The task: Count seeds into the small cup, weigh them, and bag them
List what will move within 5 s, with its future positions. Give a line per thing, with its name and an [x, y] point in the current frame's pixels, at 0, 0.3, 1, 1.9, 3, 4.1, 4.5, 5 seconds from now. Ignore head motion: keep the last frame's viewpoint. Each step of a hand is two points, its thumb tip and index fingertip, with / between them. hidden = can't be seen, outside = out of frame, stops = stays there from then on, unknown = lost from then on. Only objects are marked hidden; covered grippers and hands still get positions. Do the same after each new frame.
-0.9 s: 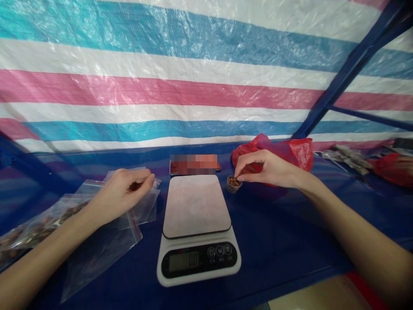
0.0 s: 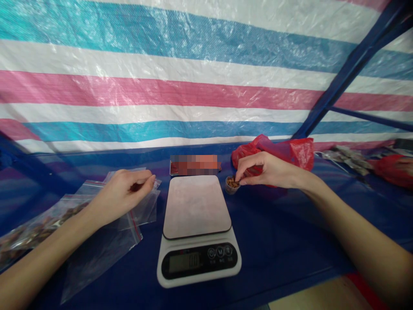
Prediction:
right hand: [238, 185]/[236, 184] [240, 177]/[240, 175] [267, 162]/[253, 158] [270, 158]/[256, 156] unknown

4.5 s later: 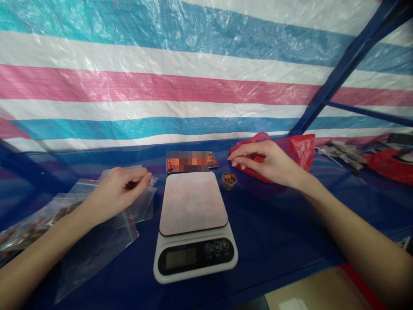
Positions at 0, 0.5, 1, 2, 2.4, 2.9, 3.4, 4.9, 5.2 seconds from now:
small clear plastic cup: [229, 180] [229, 180] [229, 180] [229, 178] [216, 173] [195, 190] stops
small clear zip bag: hidden hidden hidden hidden hidden hidden hidden [139, 178] [126, 162]
left hand: [153, 176]/[139, 193] [152, 175]/[138, 192] [152, 175]/[139, 192] [152, 175]/[136, 192] [151, 176]/[135, 190] [152, 176]/[136, 191] [148, 170]/[128, 184] [141, 162]/[143, 169] [121, 151]/[120, 156]
right hand: [234, 161]/[229, 162] [255, 258]/[229, 255] [245, 250]/[224, 252] [227, 186]/[212, 158] [216, 180]/[200, 145] [201, 189]/[183, 150] [270, 130]/[259, 131] [259, 138]/[249, 141] [259, 138]/[250, 141]

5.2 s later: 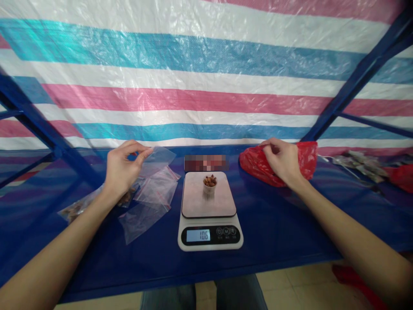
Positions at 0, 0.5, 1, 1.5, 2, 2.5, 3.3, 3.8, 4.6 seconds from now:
small clear zip bag: [157, 159] [158, 152] [180, 143] [202, 124] [200, 132] [204, 123] [215, 121] [213, 120] [209, 122]
left hand: [154, 150]/[153, 154] [160, 155]/[149, 171] [185, 147]/[168, 166] [200, 127]/[199, 135] [197, 137]/[195, 143] [202, 124]/[192, 132] [208, 123]/[223, 98] [210, 113]/[217, 102] [204, 118]/[204, 122]
right hand: [267, 145]/[259, 148] [273, 140]/[265, 134] [235, 145]/[230, 148] [190, 116]/[202, 120] [192, 124]/[201, 130] [206, 128]/[203, 114] [210, 107]/[213, 106] [206, 105]/[214, 99] [208, 116]/[213, 98]

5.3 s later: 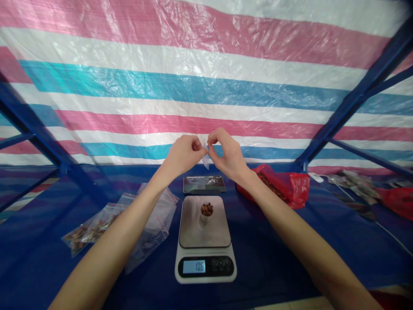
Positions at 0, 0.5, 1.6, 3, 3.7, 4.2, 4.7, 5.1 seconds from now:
small clear zip bag: [206, 155] [194, 169] [199, 173] [186, 167] [196, 178] [192, 185] [188, 191] [189, 192]
left hand: [204, 150]/[199, 155] [196, 164]/[191, 167] [193, 157]/[185, 161] [201, 161]/[207, 159] [198, 166]/[203, 166] [193, 179]/[198, 179] [188, 188]/[190, 190] [188, 192]/[192, 192]
right hand: [211, 147]/[209, 147] [197, 162]/[196, 161] [199, 167]/[194, 166] [197, 155]/[195, 163] [208, 173]/[199, 178] [202, 191]/[198, 197] [216, 207]/[212, 192] [207, 223]/[206, 205]

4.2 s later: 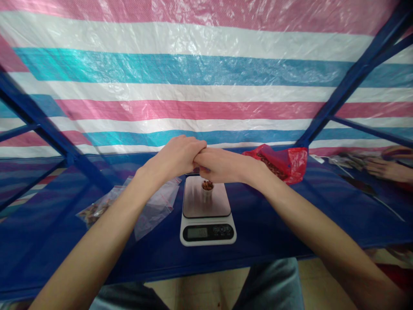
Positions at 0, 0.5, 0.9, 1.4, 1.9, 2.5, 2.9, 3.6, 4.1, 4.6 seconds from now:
small clear plastic cup: [207, 189] [207, 189] [207, 188] [202, 174] [194, 171] [183, 162] [212, 145] [231, 165] [239, 181] hidden
small clear zip bag: [193, 164] [189, 171] [190, 171] [192, 173] [186, 173] [179, 166] [177, 162] [177, 170] [183, 175] [198, 187]
left hand: [193, 158]/[198, 157] [189, 167]/[191, 169] [189, 172]/[193, 172] [191, 174]/[194, 174] [189, 174]/[190, 172] [194, 166]/[193, 166] [195, 163]/[189, 158] [187, 155]/[182, 157] [196, 160]/[185, 148] [215, 175]/[196, 153]
right hand: [202, 167]/[198, 173] [215, 180]/[211, 168] [208, 196]/[206, 181] [201, 182]/[201, 173] [191, 177]/[190, 170] [186, 162]/[178, 160] [216, 139]/[206, 136] [231, 166]/[235, 171] [230, 178]/[237, 180] [206, 169]/[209, 178]

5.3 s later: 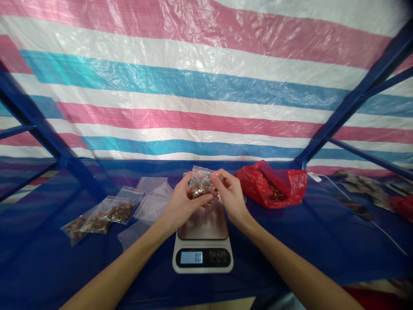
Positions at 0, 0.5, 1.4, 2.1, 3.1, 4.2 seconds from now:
small clear zip bag: [201, 184] [201, 200] [207, 216] [200, 207] [205, 215] [181, 184]
left hand: [217, 193]/[209, 180] [201, 179]/[202, 194] [215, 198]/[209, 207] [202, 192]/[201, 209] [205, 195]/[206, 202] [164, 168]/[166, 179]
right hand: [212, 172]/[214, 182] [210, 188]/[214, 198] [208, 196]/[212, 207] [206, 198]/[215, 206] [211, 196]/[221, 205] [233, 175]/[226, 187]

